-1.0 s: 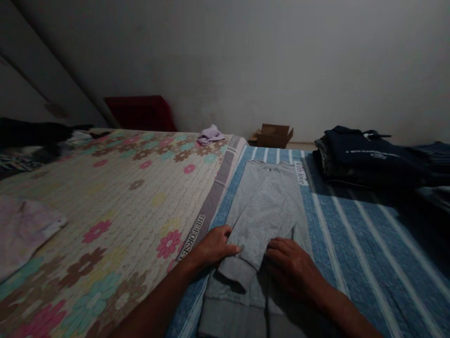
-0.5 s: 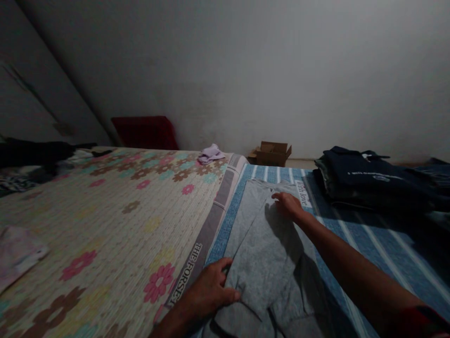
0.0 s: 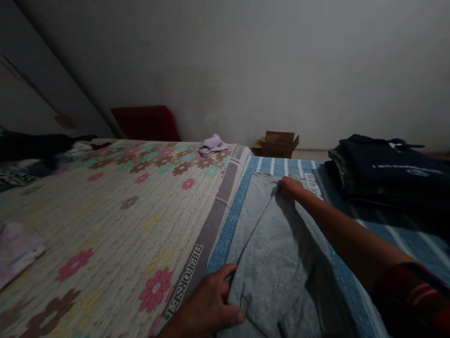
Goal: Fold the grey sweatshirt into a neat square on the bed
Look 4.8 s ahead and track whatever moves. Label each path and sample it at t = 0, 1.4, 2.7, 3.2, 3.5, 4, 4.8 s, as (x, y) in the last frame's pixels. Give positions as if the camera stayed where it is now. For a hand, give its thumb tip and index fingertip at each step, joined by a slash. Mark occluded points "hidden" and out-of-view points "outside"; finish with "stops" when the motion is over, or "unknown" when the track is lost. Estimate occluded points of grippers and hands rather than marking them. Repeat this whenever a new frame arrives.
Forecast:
grey sweatshirt: (276, 258) (284, 262) (287, 263) (287, 267) (289, 271) (288, 267) (289, 274)
left hand: (240, 321)/(242, 271) (236, 313)/(229, 314) (258, 309)/(263, 285) (265, 320)/(264, 284) (267, 310)/(270, 280) (255, 297)/(266, 275) outside
right hand: (277, 191)/(280, 188) (264, 235)/(267, 227) outside/(263, 300) outside/(275, 314) outside/(294, 303) outside/(286, 304) outside/(278, 310)

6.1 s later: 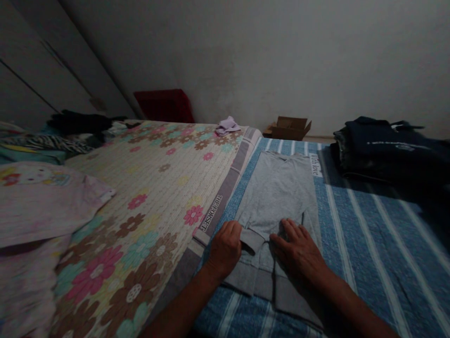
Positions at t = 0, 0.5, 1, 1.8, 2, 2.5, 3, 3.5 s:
left hand: (230, 241)/(241, 239) (230, 241)/(239, 239) (229, 243)/(236, 240) (241, 219)/(240, 222) (240, 218)/(238, 220) (240, 213)/(238, 214) (247, 222)/(254, 214) (260, 214)/(263, 206)
right hand: (278, 245)/(271, 236) (264, 233)/(271, 243) (259, 236)/(260, 232) (261, 238)/(258, 232) (261, 237)/(258, 232) (260, 235)/(252, 226) (256, 232)/(258, 233) (258, 230)/(258, 229)

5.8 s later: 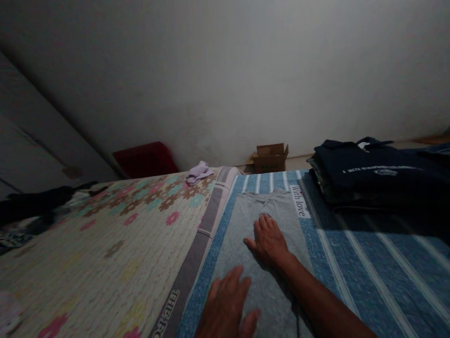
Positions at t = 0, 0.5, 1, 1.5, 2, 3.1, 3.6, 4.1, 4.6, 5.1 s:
grey sweatshirt: (262, 277) (263, 272) (264, 272) (265, 272) (264, 271) (263, 275) (262, 275) (262, 281) (268, 292) (268, 298)
left hand: (250, 311)/(253, 282) (262, 206)/(263, 205) (267, 198)/(264, 198) (266, 202)/(269, 199) (263, 204)/(267, 202) (267, 210)/(271, 206) (267, 209)/(271, 205) (268, 209)/(272, 206) (276, 242)/(272, 229) (278, 256)/(267, 233)
right hand: (246, 239)/(256, 223) (246, 237)/(256, 220) (247, 237)/(254, 219) (247, 236)/(256, 219) (247, 237)/(255, 220) (248, 239)/(258, 220) (247, 243)/(257, 224) (246, 257)/(257, 232) (313, 263)/(306, 247) (282, 303)/(286, 266)

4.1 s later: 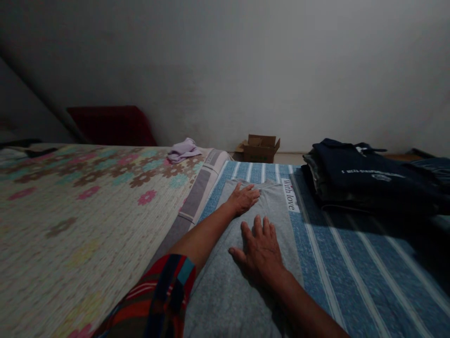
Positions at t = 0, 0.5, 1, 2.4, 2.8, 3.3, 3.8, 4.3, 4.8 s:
grey sweatshirt: (243, 272) (250, 284) (249, 290) (246, 317) (248, 320) (251, 332) (253, 328) (253, 334) (254, 332)
left hand: (257, 200)/(260, 197) (265, 234)/(260, 220) (265, 249)/(254, 224) outside/(223, 314) outside/(224, 333) outside outside outside outside
right hand: (231, 248)/(244, 223) (303, 258)/(295, 241) (265, 295)/(271, 258) outside outside outside outside outside outside

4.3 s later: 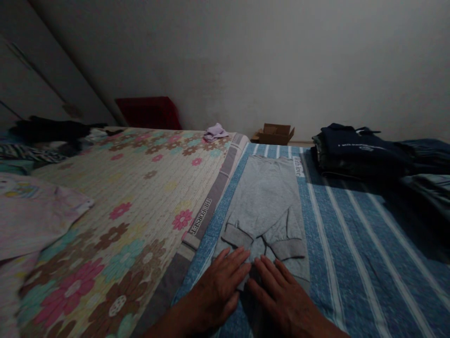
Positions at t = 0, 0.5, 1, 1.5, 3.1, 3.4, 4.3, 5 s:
grey sweatshirt: (267, 211) (268, 212) (266, 212) (266, 212) (284, 244) (287, 211) (272, 204) (272, 203)
left hand: (228, 294)/(253, 271) (232, 294)/(253, 269) (229, 286)/(254, 256) (226, 267)/(251, 248) (243, 330)/outside (255, 207)/(264, 209) unknown
right hand: (258, 300)/(248, 282) (266, 284)/(256, 266) (279, 273)/(264, 260) (276, 277)/(264, 266) unknown

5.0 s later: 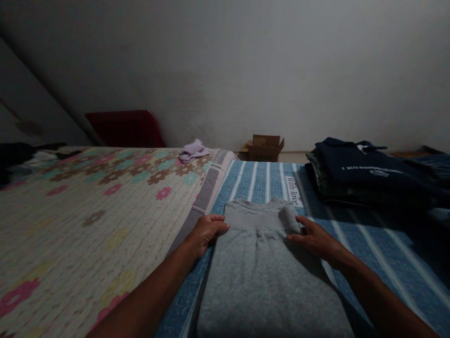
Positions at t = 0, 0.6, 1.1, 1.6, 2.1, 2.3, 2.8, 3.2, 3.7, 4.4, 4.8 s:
grey sweatshirt: (267, 264) (268, 266) (268, 265) (267, 264) (266, 249) stops
left hand: (231, 228)/(225, 220) (231, 247)/(220, 249) (233, 248)/(228, 248) (234, 248)/(237, 236) (235, 229)/(233, 212) (234, 230)/(233, 216) (232, 228)/(230, 212) (263, 237)/(265, 219) (284, 255)/(276, 227) (290, 262)/(280, 229) (292, 260)/(281, 229)
right hand: (289, 236)/(291, 221) (290, 238)/(293, 225) (290, 238)/(293, 222) (291, 241)/(288, 222) (292, 221)/(293, 205) (289, 223)/(290, 207) (289, 221)/(291, 204) (288, 220)/(290, 204) (301, 237)/(305, 225) (300, 235)/(304, 219) (314, 263)/(314, 248)

